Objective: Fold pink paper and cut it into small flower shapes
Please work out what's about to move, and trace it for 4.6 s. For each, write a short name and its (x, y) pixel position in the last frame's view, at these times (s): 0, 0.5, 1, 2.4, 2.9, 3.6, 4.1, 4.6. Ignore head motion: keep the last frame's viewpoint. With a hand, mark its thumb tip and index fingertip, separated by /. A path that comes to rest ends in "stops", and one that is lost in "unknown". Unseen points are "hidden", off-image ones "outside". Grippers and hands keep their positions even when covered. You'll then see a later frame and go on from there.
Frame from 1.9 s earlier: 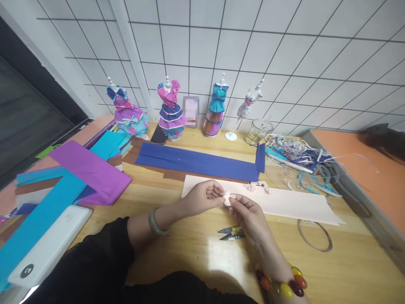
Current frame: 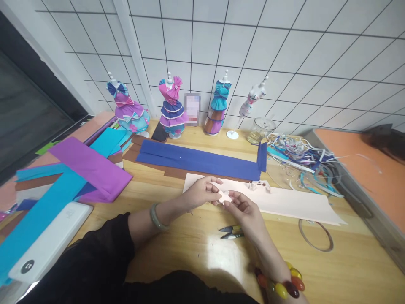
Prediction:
pale pink paper flower: (224, 197) (223, 196) (238, 201) (160, 180) (130, 176) (139, 182) stops
right hand: (225, 201)/(226, 194) (227, 200)/(228, 190) (242, 200)/(244, 190) (160, 177)/(155, 174) (128, 179)/(130, 172) (214, 167)/(212, 162) (268, 212)/(262, 203) (257, 196)/(254, 198)

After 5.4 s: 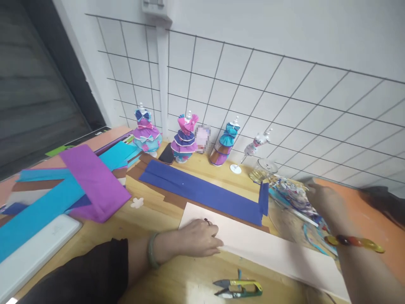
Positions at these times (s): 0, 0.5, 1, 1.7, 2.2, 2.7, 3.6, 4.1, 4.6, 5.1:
mini mannequin in teal, brown and purple dress: (225, 144) (225, 144) (223, 143) (245, 175) (241, 193) (226, 170) (231, 163) stops
right hand: (303, 188)/(299, 188) (224, 158)/(231, 152) (231, 118)/(232, 122) (269, 139)/(264, 140) (261, 164)/(255, 162) (245, 142)/(239, 145) (246, 138)/(241, 139) (246, 140)/(246, 135) (317, 224)/(311, 213) outside

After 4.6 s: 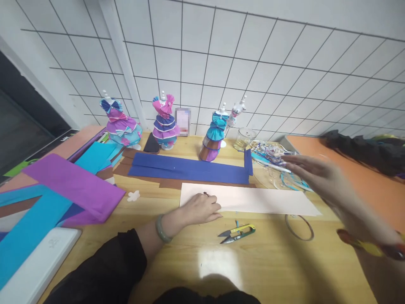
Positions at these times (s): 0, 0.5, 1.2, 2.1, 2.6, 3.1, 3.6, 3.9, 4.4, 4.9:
thin roll of double-sided tape: (299, 227) (299, 227) (291, 229) (318, 255) (284, 263) (270, 230) (271, 217) (269, 212) (254, 221) (232, 218)
left hand: (220, 216)/(215, 210) (222, 216)/(218, 208) (222, 216)/(219, 208) (222, 215)/(220, 208) (223, 197)/(224, 195) (207, 178)/(215, 185) (224, 209)/(231, 205) (227, 217)/(231, 214) (223, 212)/(225, 211) (221, 208)/(224, 207)
right hand: (288, 167)/(284, 161) (294, 238)/(295, 243) (291, 240)/(291, 244) (330, 253)/(327, 257) (280, 237)/(274, 241) (253, 223)/(253, 230) (257, 220)/(254, 222) (255, 214)/(252, 215) (247, 209)/(244, 210) (237, 203)/(232, 203)

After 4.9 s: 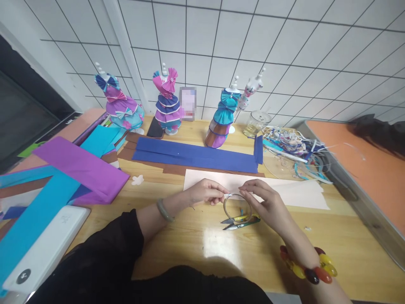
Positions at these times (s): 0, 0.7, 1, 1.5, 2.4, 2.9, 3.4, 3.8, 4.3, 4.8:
left hand: (226, 197)/(228, 196) (227, 198)/(227, 198) (226, 195)/(226, 196) (227, 195)/(227, 196) (217, 191)/(221, 196) (222, 190)/(223, 194) (225, 191)/(226, 193) (225, 191)/(225, 194) (228, 193)/(226, 191) (227, 193)/(224, 186)
right hand: (243, 193)/(238, 192) (235, 195)/(232, 198) (250, 186)/(247, 193) (254, 180)/(260, 161) (231, 192)/(223, 190) (237, 188)/(232, 186) (227, 196)/(224, 193) (232, 196)/(231, 191) (229, 195)/(226, 191) (230, 190)/(228, 193)

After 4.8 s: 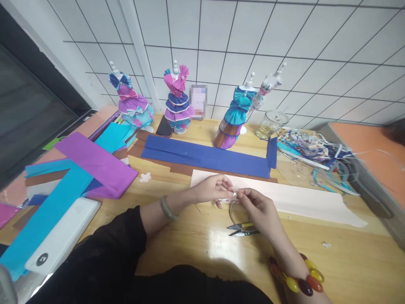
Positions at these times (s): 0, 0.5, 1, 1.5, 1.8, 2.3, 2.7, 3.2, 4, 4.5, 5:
left hand: (236, 197)/(233, 190) (235, 200)/(238, 179) (238, 201)/(238, 190) (237, 196)/(236, 200) (238, 199)/(235, 202) (237, 191)/(236, 200) (236, 198)/(236, 199) (237, 201)/(236, 196) (237, 202)/(235, 195) stops
right hand: (239, 195)/(236, 197) (237, 196)/(234, 202) (240, 197)/(235, 202) (240, 199)/(234, 199) (240, 199)/(234, 199) (239, 198)/(235, 198) (239, 197)/(234, 197) (240, 194)/(235, 194) (273, 222)/(265, 216) (267, 241)/(258, 219) unknown

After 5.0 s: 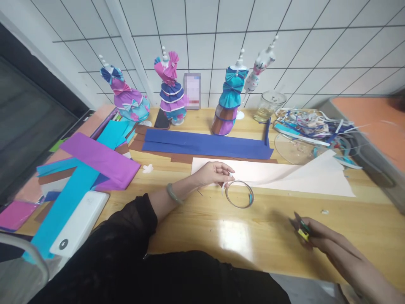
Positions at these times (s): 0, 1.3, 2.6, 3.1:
yellow thread snips: hidden (246, 181) (259, 215) (260, 210)
left hand: (235, 180)/(233, 174) (234, 183)/(236, 177) (234, 180)/(236, 163) (229, 173)/(232, 159)

